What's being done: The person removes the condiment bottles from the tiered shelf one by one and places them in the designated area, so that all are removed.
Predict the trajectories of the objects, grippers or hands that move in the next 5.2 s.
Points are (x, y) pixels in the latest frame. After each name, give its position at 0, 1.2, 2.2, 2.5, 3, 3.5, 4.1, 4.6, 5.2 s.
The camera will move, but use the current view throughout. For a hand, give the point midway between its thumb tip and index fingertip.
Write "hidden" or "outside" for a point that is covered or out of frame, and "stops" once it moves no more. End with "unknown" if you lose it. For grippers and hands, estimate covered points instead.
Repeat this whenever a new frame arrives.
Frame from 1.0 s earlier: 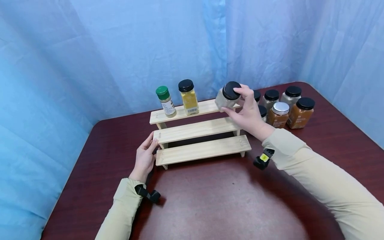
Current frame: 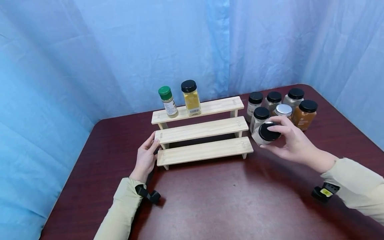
right hand: (269, 136) (270, 140) (271, 138) (271, 138) (271, 137) (271, 131) (261, 120) (244, 117) (229, 111)

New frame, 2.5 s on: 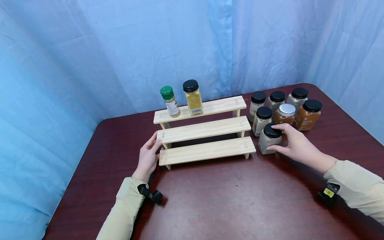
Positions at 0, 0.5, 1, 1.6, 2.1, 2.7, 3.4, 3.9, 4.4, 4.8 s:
right hand: (274, 138) (274, 137) (273, 131) (264, 120) (246, 117) (231, 110) (210, 99) (198, 95) (193, 95) (193, 95)

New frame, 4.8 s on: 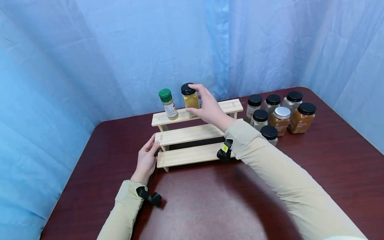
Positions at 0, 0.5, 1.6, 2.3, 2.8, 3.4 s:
black-lidded square jar of yellow spice: (191, 100) (190, 100) (192, 104) (202, 112) (212, 120) (242, 127)
right hand: (191, 98) (190, 98) (194, 102) (205, 112) (218, 121) (249, 128)

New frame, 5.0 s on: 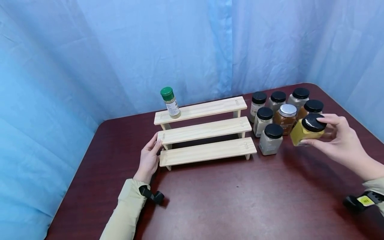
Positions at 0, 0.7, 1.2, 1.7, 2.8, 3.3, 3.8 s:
black-lidded square jar of yellow spice: (308, 129) (300, 135) (297, 135) stops
right hand: (315, 129) (305, 133) (304, 133) (302, 133) (301, 133) (306, 118) (295, 112)

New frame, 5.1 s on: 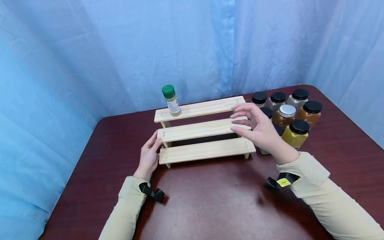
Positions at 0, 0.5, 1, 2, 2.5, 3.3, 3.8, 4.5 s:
green-capped spice shaker bottle: (172, 101) (172, 101) (172, 101) (172, 101) (173, 101) (174, 102) (179, 108) (189, 120)
right hand: (235, 119) (211, 116) (188, 105) (174, 100) (175, 98) (175, 99) (182, 104) (195, 116)

